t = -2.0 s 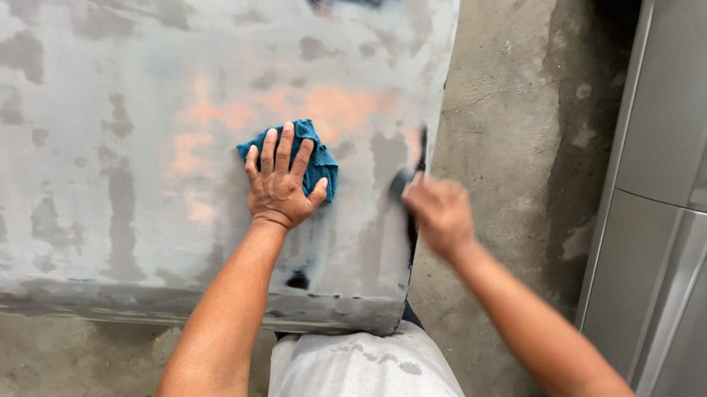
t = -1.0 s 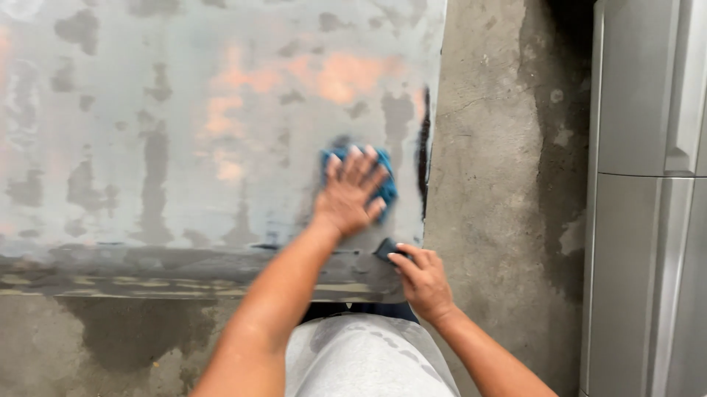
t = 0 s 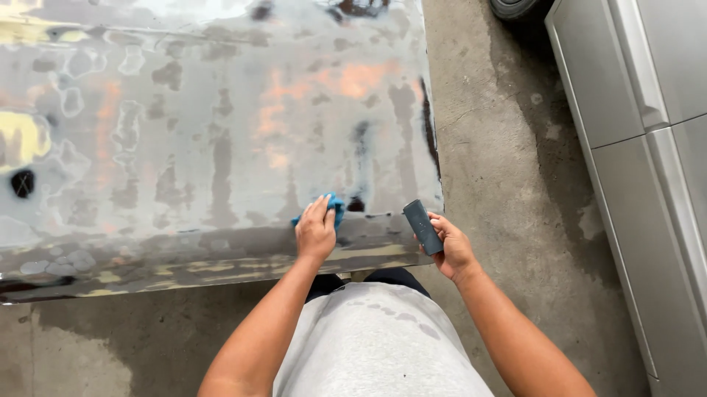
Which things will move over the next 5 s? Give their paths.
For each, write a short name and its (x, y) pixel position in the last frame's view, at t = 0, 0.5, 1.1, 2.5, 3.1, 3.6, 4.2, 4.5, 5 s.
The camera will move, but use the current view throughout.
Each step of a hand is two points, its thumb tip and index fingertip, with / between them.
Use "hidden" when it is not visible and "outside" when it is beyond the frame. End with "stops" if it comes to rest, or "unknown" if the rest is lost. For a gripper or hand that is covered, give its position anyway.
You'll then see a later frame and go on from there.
blue cloth: (326, 213) (359, 182) stops
dark sanding block wrapped in sandpaper: (423, 226) (410, 222) (380, 226) (361, 236) (379, 220) (442, 209) (457, 210) (449, 214) (439, 212)
left hand: (333, 212)/(329, 196) (374, 225)/(365, 208) (374, 226)/(379, 220) (353, 232)/(354, 225) (387, 232)/(380, 219) (447, 213)/(440, 190) (451, 201)/(450, 194) (444, 204)/(441, 201) (428, 198)/(426, 196)
right hand: (434, 220)/(421, 213) (413, 223)/(406, 210) (385, 236)/(384, 214) (372, 226)/(364, 220) (387, 224)/(384, 203) (454, 199)/(438, 191) (465, 195)/(455, 187) (452, 201)/(448, 193) (448, 201)/(441, 192)

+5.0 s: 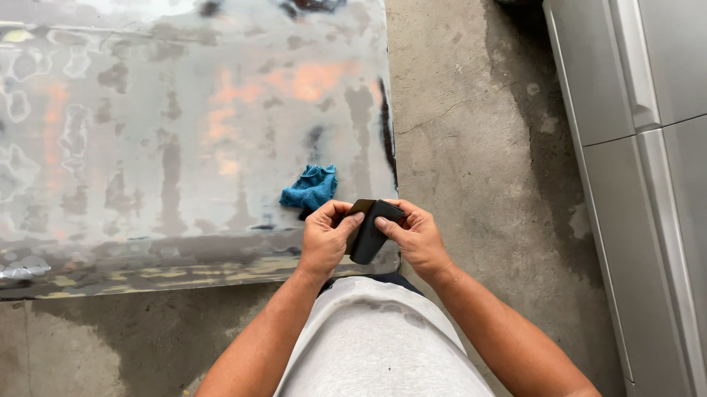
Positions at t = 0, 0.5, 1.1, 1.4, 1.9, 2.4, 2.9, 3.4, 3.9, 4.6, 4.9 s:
dark sanding block wrapped in sandpaper: (371, 230) (372, 229) (369, 213) (367, 211) (370, 213) (367, 206) (372, 212) (375, 212) (377, 210) (355, 224) (327, 227)
left hand: (360, 215)/(360, 212) (363, 217)/(360, 210) (367, 221)/(365, 203) (370, 220)/(364, 208) (369, 220)/(369, 214) (370, 213)/(365, 207) (361, 218)/(367, 211) (362, 223)/(367, 211) (364, 224)/(369, 213) (339, 245)/(343, 224) (321, 242)/(320, 230)
right hand: (380, 220)/(375, 208) (379, 219)/(379, 212) (376, 219)/(378, 207) (379, 216)/(375, 203) (381, 216)/(374, 205) (378, 208)/(373, 202) (383, 201)/(378, 195) (385, 203)/(377, 201) (387, 203)/(378, 201) (362, 216)/(359, 218) (331, 221)/(330, 223)

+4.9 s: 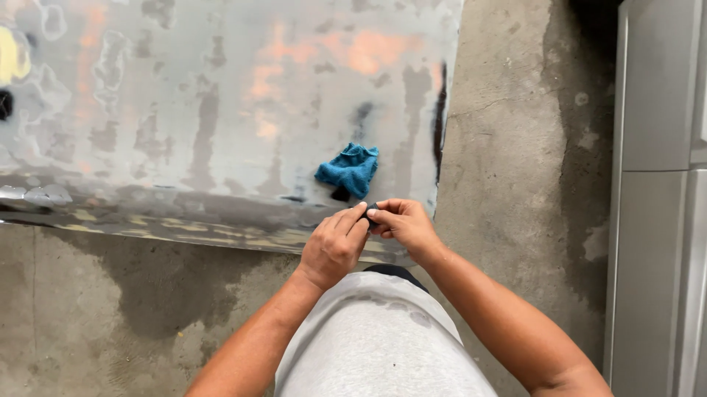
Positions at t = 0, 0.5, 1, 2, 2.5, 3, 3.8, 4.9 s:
blue cloth: (350, 170) (335, 196) (404, 169) (410, 165) (418, 44) outside outside outside
dark sanding block wrapped in sandpaper: (370, 216) (287, 235) (326, 221) (401, 194) (405, 80) (408, 38) (432, 48) (409, 28)
left hand: (365, 232)/(366, 220) (294, 240)/(291, 228) (334, 227)/(331, 215) (411, 194)/(400, 190) (414, 81)/(403, 75) (416, 34)/(404, 31) (440, 44)/(429, 46) (423, 25)/(411, 24)
right hand: (372, 210)/(369, 211) (334, 228)/(326, 201) (381, 199)/(391, 167) (430, 203)/(407, 178) (435, 78)/(412, 53) outside outside outside

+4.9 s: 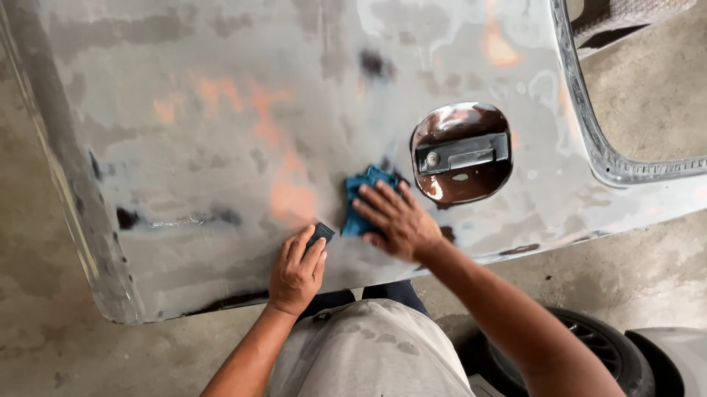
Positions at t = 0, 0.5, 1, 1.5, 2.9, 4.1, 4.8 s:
blue cloth: (370, 198) (353, 160) (530, 183) (547, 148) (544, 158) stops
dark sanding block wrapped in sandpaper: (317, 239) (320, 249) (334, 155) (394, 218) (398, 143) (420, 215) (319, 124)
left hand: (323, 253)/(321, 240) (320, 267)/(323, 249) (335, 181)/(337, 156) (382, 234)/(392, 218) (389, 160)/(400, 151) (402, 215)/(412, 208) (322, 145)/(322, 122)
right hand: (364, 238)/(355, 200) (341, 208)/(335, 170) (498, 189)/(525, 168) (522, 154)/(553, 139) (519, 159)/(551, 144) stops

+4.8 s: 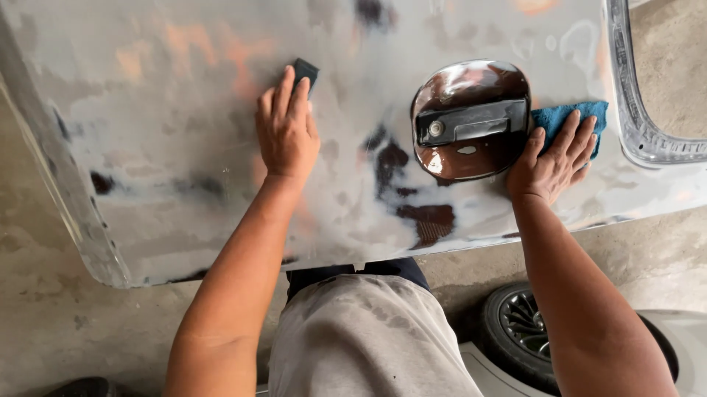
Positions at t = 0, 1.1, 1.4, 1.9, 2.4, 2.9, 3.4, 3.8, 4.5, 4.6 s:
blue cloth: (569, 127) (571, 130) (571, 132) (572, 131) (575, 130) (501, 172) (418, 212) (567, 109) (562, 76) (567, 86)
dark sanding block wrapped in sandpaper: (302, 81) (469, 226) (396, 164) (461, 225) (409, 252) (316, 244) (310, 236) (313, 143) (315, 73) (343, 86)
left hand: (305, 107)/(304, 79) (445, 227)/(459, 213) (399, 187)/(403, 166) (443, 229)/(450, 216) (393, 268)/(403, 252) (325, 260)/(322, 245) (322, 256)/(316, 237) (326, 181)/(322, 162) (346, 117)/(346, 90) (361, 126)/(364, 101)
right hand: (537, 131)/(579, 113) (538, 127)/(578, 110) (535, 128)/(575, 110) (537, 130)/(578, 112) (534, 125)/(575, 106) (459, 195)/(485, 159) (417, 251)/(402, 216) (532, 113)/(574, 93) (536, 97)/(579, 69) (535, 96)/(579, 68)

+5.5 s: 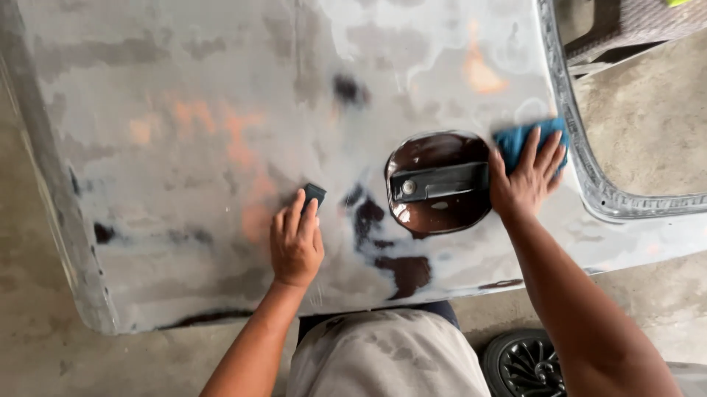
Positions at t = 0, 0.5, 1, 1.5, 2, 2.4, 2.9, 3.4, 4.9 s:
blue cloth: (531, 146) (421, 117) (589, 187) (592, 188) (592, 186) (586, 198) (590, 188) (587, 189) (334, 300)
dark sanding block wrapped in sandpaper: (310, 201) (319, 188) (553, 182) (543, 139) (462, 99) (517, 174) (532, 214) (361, 272) (291, 299)
left hand: (316, 216)/(313, 195) (329, 200)/(322, 184) (533, 190)/(545, 171) (526, 157)/(543, 141) (461, 126)/(465, 100) (506, 190)/(517, 172) (518, 237)/(531, 215) (368, 287)/(364, 271) (296, 312)/(295, 293)
right hand: (493, 153)/(539, 128) (412, 154)/(408, 115) (570, 212)/(584, 181) (570, 213)/(586, 180) (570, 218)/(586, 185) (570, 219)/(582, 188) (570, 212)/(585, 181) (567, 211)/(584, 180) (321, 353)/(319, 306)

